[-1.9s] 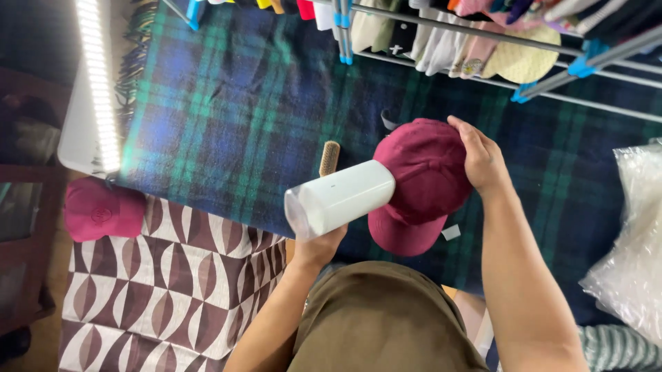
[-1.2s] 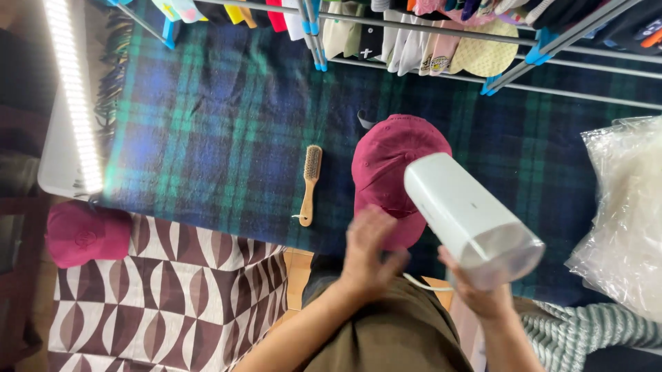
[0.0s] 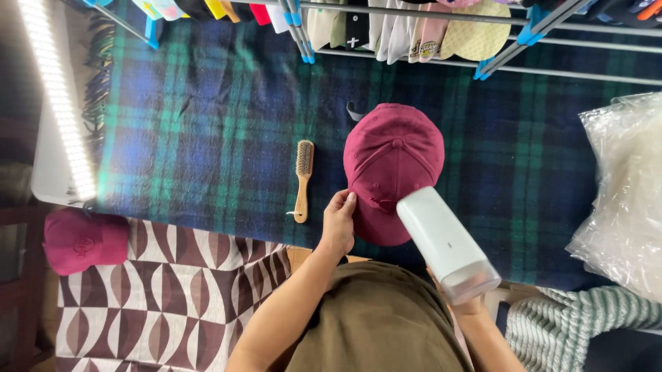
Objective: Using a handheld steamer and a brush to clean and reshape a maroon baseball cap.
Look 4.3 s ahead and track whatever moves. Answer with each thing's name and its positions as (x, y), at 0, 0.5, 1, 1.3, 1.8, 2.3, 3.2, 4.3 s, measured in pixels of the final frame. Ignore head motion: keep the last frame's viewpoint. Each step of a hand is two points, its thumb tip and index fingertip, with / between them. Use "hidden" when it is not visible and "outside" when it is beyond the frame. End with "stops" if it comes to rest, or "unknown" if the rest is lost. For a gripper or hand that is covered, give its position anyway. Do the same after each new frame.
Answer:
white handheld steamer: (447, 245) (464, 234) (381, 249) (343, 230) (379, 251) (416, 258) (380, 247) (441, 252)
left hand: (353, 193)/(358, 190) (349, 200)/(356, 200) (348, 201)/(355, 200) (322, 196)/(358, 211) (319, 196)/(356, 204) (356, 205)/(360, 201) (350, 199)/(357, 198) (348, 204)/(355, 201)
right hand: (415, 273)/(431, 256) (454, 270)/(464, 245) (402, 279)/(406, 255) (357, 254)/(380, 238) (402, 277)/(404, 253) (441, 281)/(436, 255) (409, 271)/(412, 252) (457, 272)/(460, 252)

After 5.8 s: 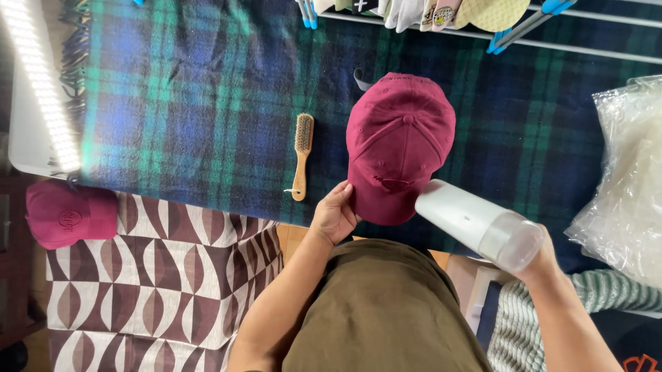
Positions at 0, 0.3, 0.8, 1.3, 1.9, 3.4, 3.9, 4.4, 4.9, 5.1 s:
white handheld steamer: (478, 224) (452, 232) (351, 211) (500, 224) (513, 86) (583, 177) (551, 157) (523, 96) (542, 152) (562, 164)
wooden bristle brush: (302, 152) (302, 152) (302, 152) (302, 152) (302, 152) (287, 144) (369, 131) (409, 124) (468, 113) (449, 100)
left hand: (350, 186)/(356, 181) (349, 185)/(355, 179) (320, 176)/(354, 179) (360, 140)/(358, 111) (423, 65)/(433, 85) (296, 162)/(288, 163) (357, 161)/(345, 125) (383, 151)/(383, 112) (460, 91)/(456, 95) (464, 95)/(445, 74)
right hand: (474, 248)/(476, 232) (464, 253)/(467, 240) (375, 237)/(385, 213) (470, 241)/(494, 211) (508, 124)/(522, 109) (550, 201)/(540, 205) (532, 184)/(520, 198) (523, 128)/(517, 120) (536, 176)/(532, 175) (549, 187)/(545, 196)

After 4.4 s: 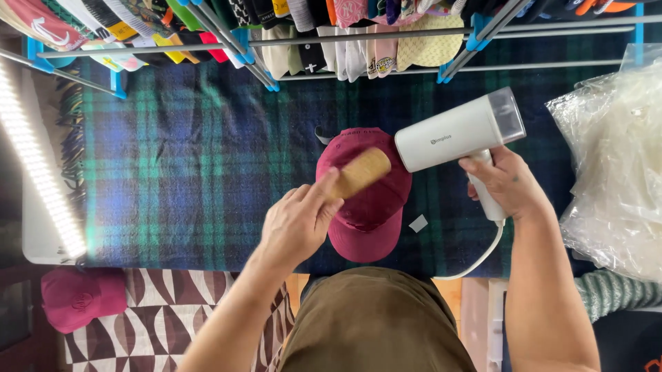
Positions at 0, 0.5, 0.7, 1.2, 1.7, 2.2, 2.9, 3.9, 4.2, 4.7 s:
white handheld steamer: (459, 130) (497, 171) (515, 181) (442, 109) (485, 129) (428, 101) (515, 149) (461, 172) (450, 176) (451, 174)
wooden bristle brush: (353, 179) (427, 138) (407, 127) (345, 90) (321, 100) (317, 109) (409, 116) (358, 105) (334, 134) (325, 135)
left hand: (337, 205)/(332, 170) (406, 132)/(405, 134) (415, 130)/(396, 113) (341, 141)/(325, 134) (328, 147)/(316, 133) (327, 150)/(319, 135) (409, 148)/(382, 132) (329, 148)/(313, 129) (314, 164)/(295, 145) (312, 165)/(293, 145)
right hand: (463, 160)/(462, 150) (495, 195)/(493, 192) (507, 205)/(508, 212) (453, 139)/(458, 137) (484, 157)/(484, 169) (439, 136)/(445, 130) (511, 174)/(512, 176) (451, 193)/(451, 209) (450, 197)/(448, 199) (448, 194)/(446, 198)

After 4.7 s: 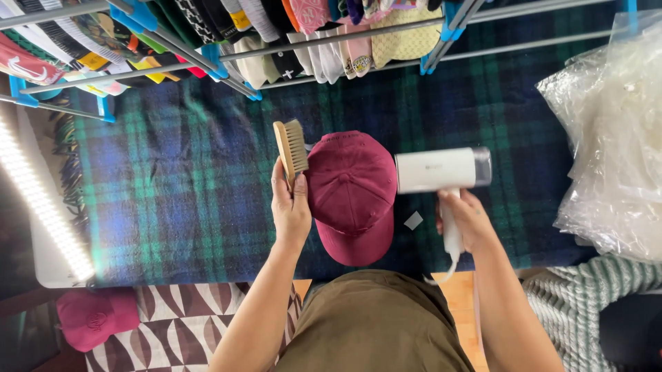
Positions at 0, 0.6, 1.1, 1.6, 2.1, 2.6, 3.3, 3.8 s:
white handheld steamer: (443, 170) (443, 167) (428, 109) (508, 166) (506, 185) (410, 137) (401, 132) (350, 89)
wooden bristle brush: (291, 156) (293, 157) (297, 160) (329, 146) (365, 131) (308, 136) (294, 148) (296, 139)
left hand: (297, 177)/(277, 157) (300, 177)/(279, 157) (303, 182)/(284, 159) (397, 195)/(404, 206) (346, 141)/(354, 118) (307, 155)/(297, 137) (307, 169)/(295, 150) (306, 157)/(292, 144)
right hand: (441, 192)/(440, 195) (443, 188)/(443, 192) (434, 134)/(438, 135) (499, 190)/(499, 188) (502, 214)/(505, 245) (429, 177)/(439, 142) (428, 167)/(441, 136) (373, 118)/(385, 97)

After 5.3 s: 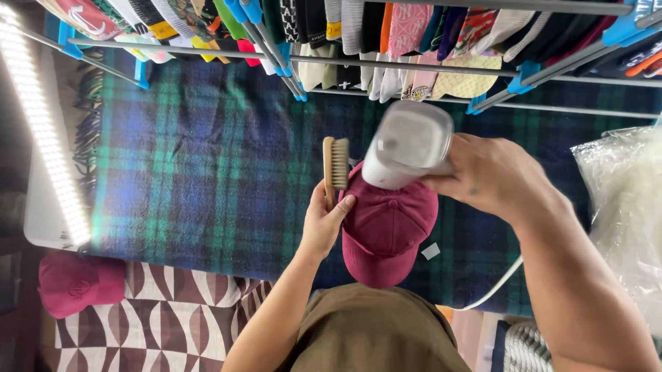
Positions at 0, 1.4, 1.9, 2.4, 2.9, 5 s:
white handheld steamer: (407, 146) (422, 126) (539, 190) (543, 211) (551, 208) (281, 210)
wooden bristle brush: (334, 172) (332, 170) (336, 252) (336, 250) (367, 197) (242, 292)
left hand: (350, 197)/(339, 177) (351, 196)/(332, 173) (354, 261)/(342, 263) (360, 270)/(345, 269) (348, 219)/(347, 191) (235, 267)/(240, 238)
right hand: (425, 183)/(443, 160) (441, 162)/(454, 147) (527, 216)/(522, 221) (527, 235)/(524, 224) (534, 235)/(533, 232) (289, 308)/(286, 298)

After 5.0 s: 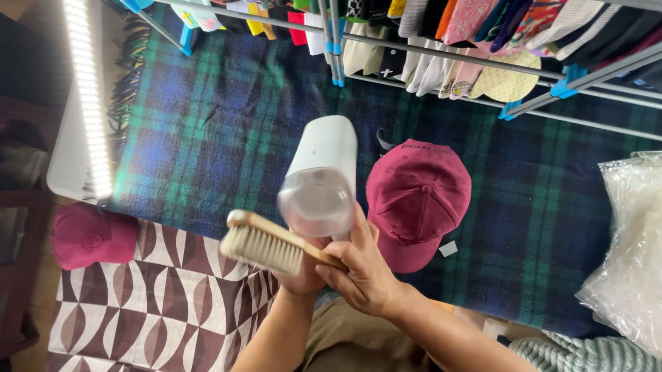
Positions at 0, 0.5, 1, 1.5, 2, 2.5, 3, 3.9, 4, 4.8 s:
white handheld steamer: (321, 176) (287, 175) (309, 182) (426, 133) (460, 125) (350, 130) (332, 138) (318, 151) (303, 157) (417, 153)
wooden bristle brush: (277, 246) (451, 145) (398, 119) (470, 115) (471, 90) (461, 100) (458, 101) (445, 110) (425, 137) (468, 114)
left hand: (269, 225)/(277, 197) (305, 204)/(304, 195) (316, 199)/(300, 189) (398, 168)/(382, 136) (410, 153)/(404, 133) (341, 149)/(335, 149) (326, 160)/(322, 155) (314, 173)/(311, 163) (300, 182)/(300, 171) (384, 185)/(367, 163)
right hand: (322, 268)/(320, 259) (481, 195)/(481, 162) (421, 116)/(427, 119) (477, 149)/(466, 160) (476, 146)/(470, 150) (468, 130)/(456, 140) (468, 133)/(455, 143) (464, 140)/(465, 132) (459, 153)/(453, 138) (470, 149)/(471, 149)

